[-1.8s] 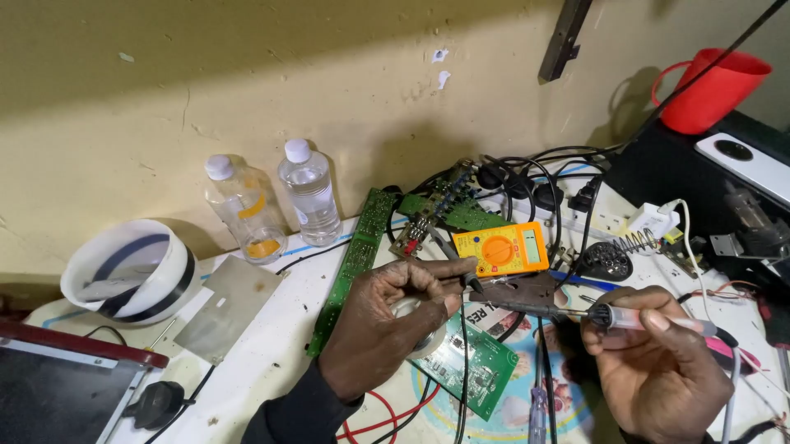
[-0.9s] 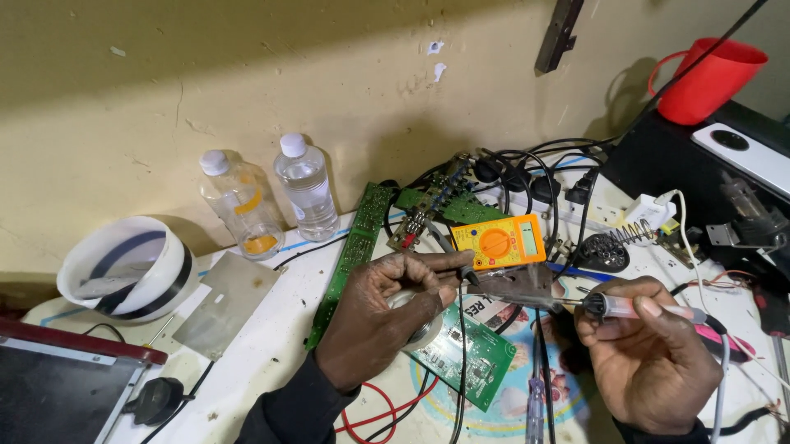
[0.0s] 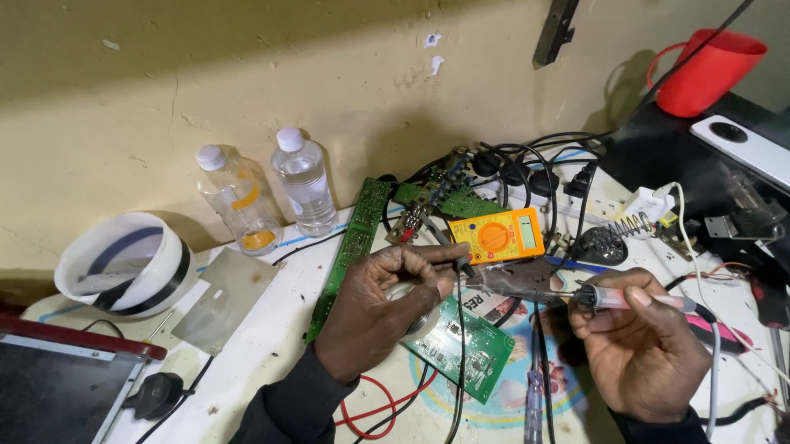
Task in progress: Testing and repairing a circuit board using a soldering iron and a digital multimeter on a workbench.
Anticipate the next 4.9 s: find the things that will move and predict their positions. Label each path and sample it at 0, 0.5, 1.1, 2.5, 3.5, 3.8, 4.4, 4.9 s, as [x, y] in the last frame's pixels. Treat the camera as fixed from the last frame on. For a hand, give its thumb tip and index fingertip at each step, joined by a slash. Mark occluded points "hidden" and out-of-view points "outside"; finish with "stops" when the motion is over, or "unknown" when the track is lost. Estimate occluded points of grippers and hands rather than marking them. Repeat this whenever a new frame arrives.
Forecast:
soldering iron with clear handle: [607, 298] [602, 298] [602, 296] [599, 297] [611, 295] [612, 307] [624, 316] [526, 339]
spool of solder wire: [412, 310] [410, 309] [411, 311] [411, 314] [413, 311] [440, 330] hidden hidden
black multimeter probe: [447, 244] [444, 244] [445, 244] [444, 242] [442, 244] [444, 259] [397, 280] [397, 280]
left hand: [447, 282]/[431, 291] [445, 283]/[428, 293] [447, 287]/[433, 294] [447, 288]/[436, 300] [454, 298]/[446, 307] [471, 326]/[454, 342] [463, 395]/[464, 361] [349, 349]/[364, 348]
right hand: [639, 292]/[609, 287] [630, 293]/[604, 291] [631, 294]/[605, 289] [628, 295]/[604, 292] [642, 293]/[618, 293] [636, 300]/[624, 305] [623, 314]/[594, 277] [488, 406]/[539, 329]

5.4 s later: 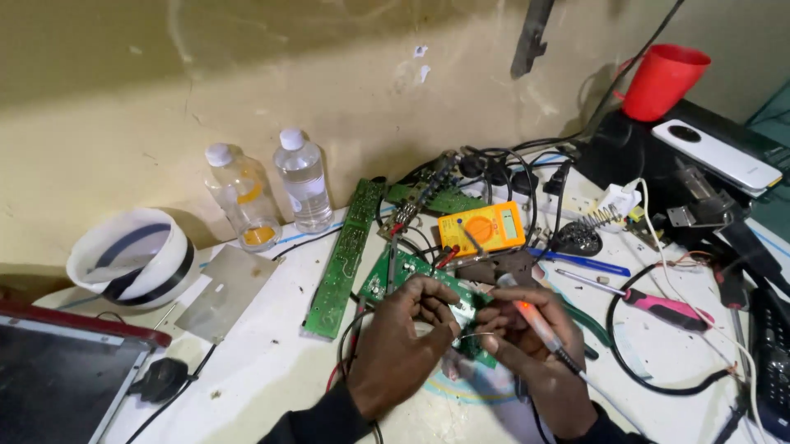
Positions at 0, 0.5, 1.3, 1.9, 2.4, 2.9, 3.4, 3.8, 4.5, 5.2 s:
soldering iron with clear handle: [521, 303] [510, 315] [575, 307] [567, 311] stops
black multimeter probe: [391, 269] [391, 269] [391, 269] [391, 269] [391, 269] [391, 269] [391, 269] [391, 269] [438, 278] [451, 312]
left hand: [453, 326]/[455, 308] [472, 337]/[472, 327] [450, 325]/[456, 319] [446, 333]/[457, 318] [448, 333]/[456, 319] [451, 335]/[457, 319] [453, 328]/[452, 325] [429, 304]/[438, 298] [418, 287]/[442, 277] [426, 315]/[449, 310]
right hand: [483, 338]/[496, 296] [477, 337]/[479, 312] [589, 306]/[572, 300] [578, 307]/[564, 303] [576, 307]/[563, 304] stops

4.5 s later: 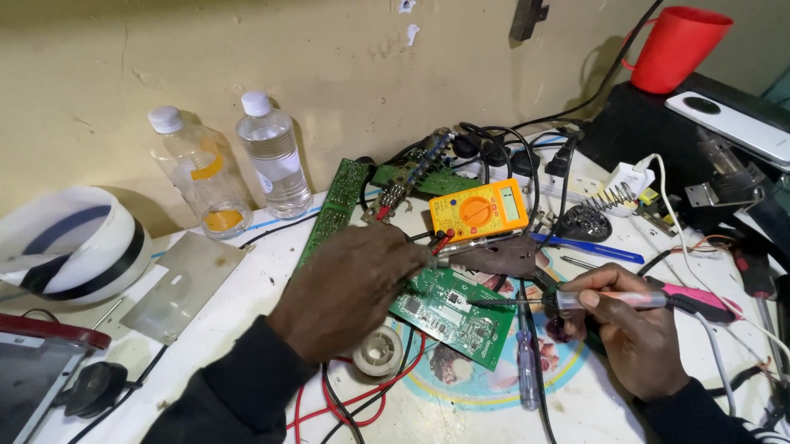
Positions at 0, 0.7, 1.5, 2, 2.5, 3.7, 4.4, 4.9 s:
soldering iron with clear handle: [576, 300] [576, 301] [578, 302] [578, 304] [578, 312] [565, 322] [553, 322] [551, 322]
black multimeter probe: [426, 261] [442, 301] [445, 303] [445, 302] [443, 298] [419, 302] stops
left hand: [402, 272]/[431, 259] [413, 305]/[439, 299] [415, 310]/[441, 299] [411, 310]/[435, 303] [416, 310]/[435, 297] [405, 305]/[409, 301] [401, 298]/[411, 305] [392, 300]/[409, 306]
right hand: [586, 294]/[566, 293] [586, 295]/[567, 294] [588, 295]/[569, 295] [589, 297]/[569, 293] [586, 312]/[570, 301] [571, 324]/[559, 300] [559, 330]/[549, 302] [561, 330]/[547, 301]

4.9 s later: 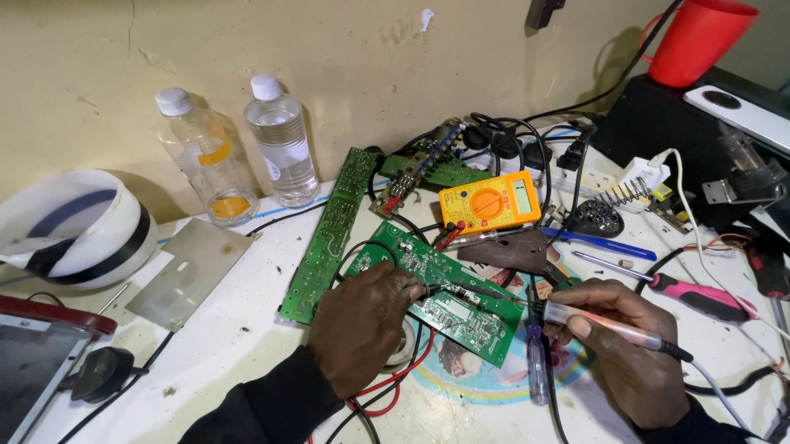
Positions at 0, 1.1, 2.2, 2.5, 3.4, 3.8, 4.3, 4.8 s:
left hand: [403, 290]/[420, 297] [409, 282]/[417, 295] [408, 281]/[417, 292] [408, 279]/[416, 297] [409, 280]/[409, 283] [414, 286]/[416, 293] [420, 294]/[418, 295] [421, 296]/[417, 293]
right hand: [575, 324]/[561, 295] [576, 310]/[556, 296] [579, 312]/[561, 293] [576, 314]/[559, 294] [562, 322]/[553, 298] [569, 326]/[556, 305] [567, 327]/[555, 308] [565, 329]/[550, 312]

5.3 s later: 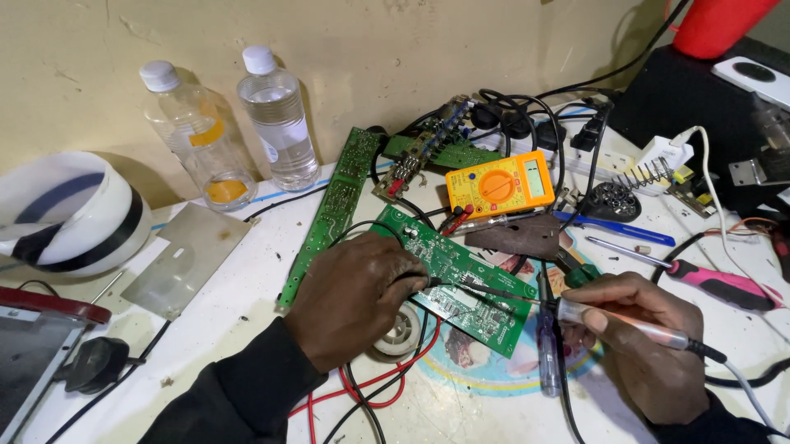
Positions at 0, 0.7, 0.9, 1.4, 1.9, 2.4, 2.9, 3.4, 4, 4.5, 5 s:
soldering iron with clear handle: [579, 314] [594, 303] [590, 306] [579, 314] [572, 315] stops
spool of solder wire: [397, 329] [399, 327] [389, 294] [398, 316] [401, 319] [404, 322] [403, 320] [407, 325] stops
black multimeter probe: [431, 281] [401, 263] stops
left hand: [422, 280]/[423, 276] [427, 358]/[418, 306] [422, 301]/[428, 293] [417, 311]/[413, 302] [421, 311]/[422, 293] [421, 307]/[425, 292] [419, 305]/[418, 298] [428, 311]/[419, 312] [426, 308]/[419, 301] stops
right hand: [589, 315]/[577, 292] [609, 302]/[589, 281] [605, 305]/[585, 284] [590, 309]/[571, 296] [582, 310]/[565, 299] [579, 316]/[565, 300] [575, 318]/[564, 301] [587, 313]/[576, 293] [582, 313]/[570, 295] stops

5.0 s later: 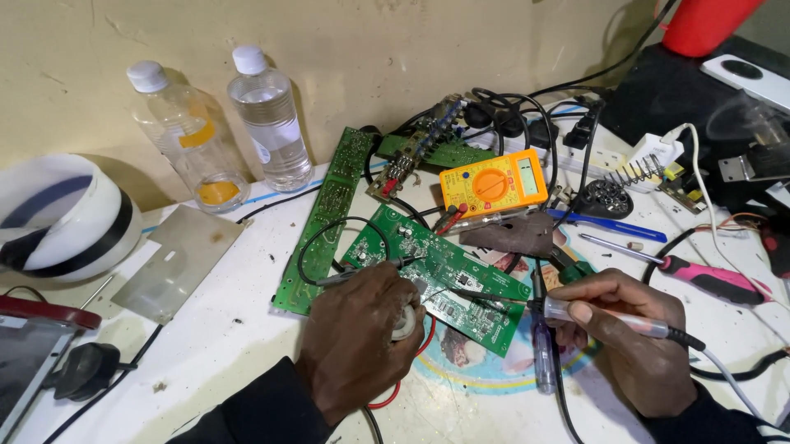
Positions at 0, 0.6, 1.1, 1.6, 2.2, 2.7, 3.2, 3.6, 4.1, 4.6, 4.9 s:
soldering iron with clear handle: [564, 311] [577, 301] [576, 303] [566, 305] [564, 305] [563, 304] [565, 310] [563, 313] [561, 308] stops
black multimeter probe: [394, 264] [394, 264] [406, 267] [422, 286] stops
left hand: [423, 311]/[416, 296] [463, 342]/[415, 325] [398, 270]/[407, 256] [385, 303]/[427, 273] [392, 295]/[426, 275] [389, 294]/[429, 276] [384, 292]/[424, 278] stops
right hand: [576, 308]/[560, 294] [592, 299]/[570, 283] [587, 299]/[567, 285] [578, 299]/[559, 290] [573, 295]/[557, 292] [572, 299]/[556, 292] [571, 312]/[562, 295] [566, 319]/[558, 296] stops

